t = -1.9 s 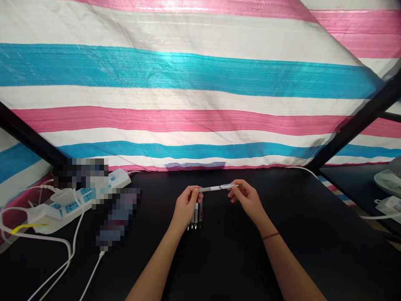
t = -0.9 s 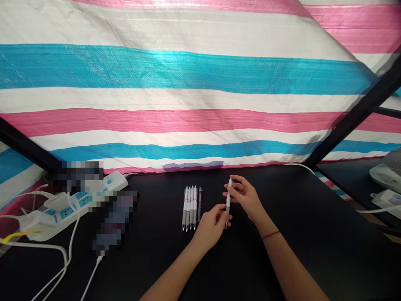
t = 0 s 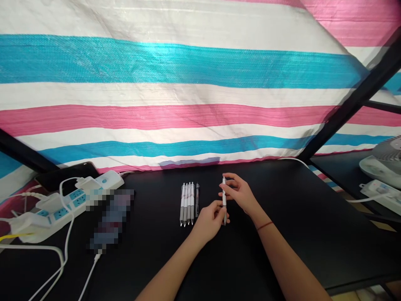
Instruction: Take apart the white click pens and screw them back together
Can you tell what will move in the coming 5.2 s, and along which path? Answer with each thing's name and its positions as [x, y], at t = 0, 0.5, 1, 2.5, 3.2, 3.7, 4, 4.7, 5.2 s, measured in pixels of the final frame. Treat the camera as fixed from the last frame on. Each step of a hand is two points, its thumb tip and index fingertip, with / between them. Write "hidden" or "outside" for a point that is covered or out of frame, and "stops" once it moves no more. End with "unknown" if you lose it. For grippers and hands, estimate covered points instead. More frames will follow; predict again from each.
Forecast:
white click pen: [224, 201] [223, 199] [224, 202] [224, 202] [204, 182] [215, 184] [221, 181] [222, 178] [220, 176]
dark translucent click pen: [197, 201] [197, 201] [197, 201] [197, 201] [197, 201] [197, 201] [197, 201] [199, 194] [211, 195]
left hand: [227, 209]/[229, 208] [228, 209]/[229, 204] [228, 210]/[230, 206] [227, 211]/[229, 207] [209, 193]/[208, 188] [199, 193]/[201, 190] [199, 198]/[197, 196] [198, 198]/[196, 200] [209, 199]/[211, 198]
right hand: [222, 186]/[223, 178] [222, 185]/[222, 177] [223, 186]/[223, 178] [223, 186]/[222, 178] [209, 199]/[212, 205] [218, 188]/[222, 197] [222, 187]/[226, 193] [224, 184]/[226, 189] [221, 182]/[220, 188]

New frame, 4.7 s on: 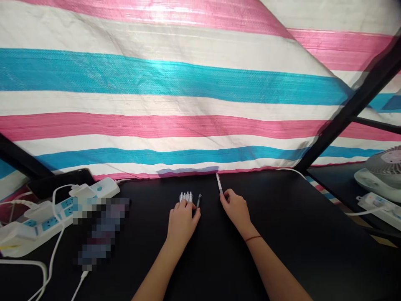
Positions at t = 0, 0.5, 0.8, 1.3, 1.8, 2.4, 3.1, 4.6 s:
dark translucent click pen: [198, 204] [210, 206] [211, 199] [211, 193] [210, 192] [209, 194] [208, 193] [196, 182]
left hand: [196, 209]/[195, 211] [208, 210]/[210, 209] [202, 206]/[204, 204] [197, 201]/[200, 198] [194, 200]/[201, 194] [195, 200]/[201, 195] [194, 201]/[200, 194] [183, 193]/[185, 188]
right hand: [223, 194]/[225, 199] [220, 193]/[219, 199] [222, 189]/[223, 201] [222, 193]/[219, 192] [223, 191]/[221, 191] [224, 188]/[227, 200] [224, 190]/[224, 194] [236, 184]/[235, 185]

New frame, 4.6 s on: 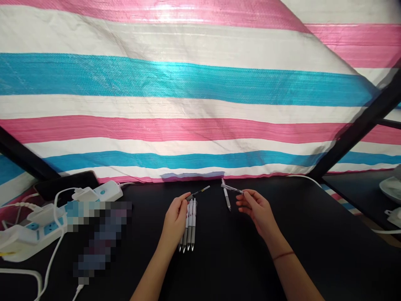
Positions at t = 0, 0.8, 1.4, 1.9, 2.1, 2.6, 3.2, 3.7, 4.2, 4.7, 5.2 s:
dark translucent click pen: [202, 191] [215, 194] [217, 201] [217, 202] [216, 202] [215, 205] [229, 209] [227, 222] stops
left hand: [187, 200]/[190, 194] [188, 199]/[189, 197] [200, 206]/[201, 202] [199, 205]/[200, 201] [199, 205]/[200, 201] [198, 205]/[200, 204] [223, 227]/[223, 226] [226, 229]/[227, 225] [225, 231]/[229, 238] stops
right hand: [244, 191]/[243, 193] [243, 192]/[241, 193] [236, 197]/[234, 199] [236, 196]/[235, 205] [235, 197]/[234, 199] [229, 208]/[226, 203] [232, 199]/[238, 185] [225, 206]/[228, 195] stops

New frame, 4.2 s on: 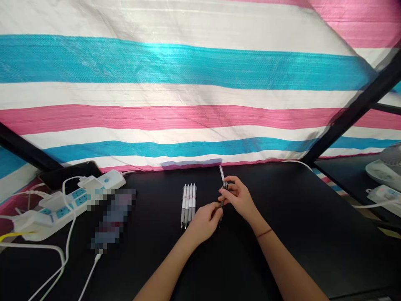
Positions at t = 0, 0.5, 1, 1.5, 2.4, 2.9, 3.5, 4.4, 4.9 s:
dark translucent click pen: [222, 203] [222, 202] [222, 202] [222, 202] [231, 180] [229, 181] [226, 179] stops
white click pen: [194, 202] [194, 202] [194, 202] [194, 202] [194, 202] [194, 202] [193, 203] [212, 193] [213, 193]
left hand: [221, 210]/[225, 215] [220, 208]/[223, 214] [220, 209]/[223, 215] [220, 209]/[223, 216] [196, 192]/[199, 189] [195, 193]/[199, 191] [196, 200]/[192, 200] [204, 197]/[206, 200] [205, 198]/[203, 207]
right hand: [220, 190]/[224, 181] [220, 190]/[224, 180] [221, 190]/[223, 180] [220, 190]/[223, 178] [234, 188]/[237, 196] [231, 188]/[235, 196] [230, 188]/[235, 195] [226, 181]/[224, 188] [228, 184]/[230, 193]

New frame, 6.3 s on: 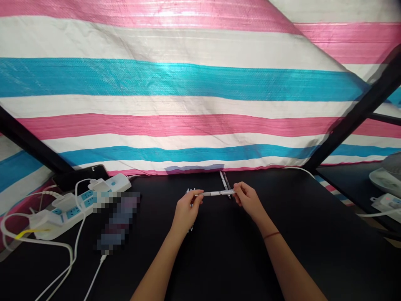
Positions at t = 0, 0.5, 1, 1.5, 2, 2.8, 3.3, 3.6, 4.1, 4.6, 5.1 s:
white click pen: [219, 193] [219, 192] [217, 192] [218, 190] [217, 191] [217, 191] [216, 189] [220, 178] [223, 179] [218, 182] [215, 190]
left hand: [201, 196]/[203, 192] [201, 195]/[203, 191] [200, 194]/[202, 192] [200, 194]/[202, 191] [200, 194]/[201, 191] [199, 194]/[201, 191] [198, 193]/[199, 191] [187, 187]/[191, 186] [189, 188]/[187, 184] [192, 189]/[192, 187] [197, 192]/[198, 190]
right hand: [234, 184]/[236, 195] [235, 183]/[235, 194] [233, 185]/[236, 196] [234, 185]/[234, 189] [234, 184]/[235, 194] [233, 184]/[234, 193] [234, 185]/[234, 187] [239, 182]/[240, 183] [243, 180]/[241, 184] [241, 181]/[239, 181] [234, 185]/[231, 185]

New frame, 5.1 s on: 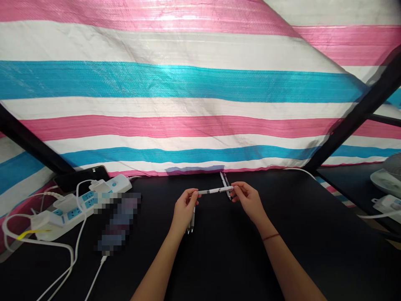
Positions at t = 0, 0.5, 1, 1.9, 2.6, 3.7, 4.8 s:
white click pen: [216, 191] [215, 190] [215, 191] [213, 190] [224, 199] [226, 209] [225, 210]
left hand: [198, 193]/[198, 191] [197, 192]/[198, 191] [197, 192]/[198, 191] [195, 191]/[197, 192] [218, 208]/[221, 203] [229, 216]/[231, 217] [228, 216]/[231, 218]
right hand: [234, 186]/[232, 186] [233, 186]/[233, 190] [233, 187]/[232, 188] [230, 193]/[227, 187] [236, 186]/[236, 180] [224, 196]/[225, 186] [224, 195]/[226, 183]

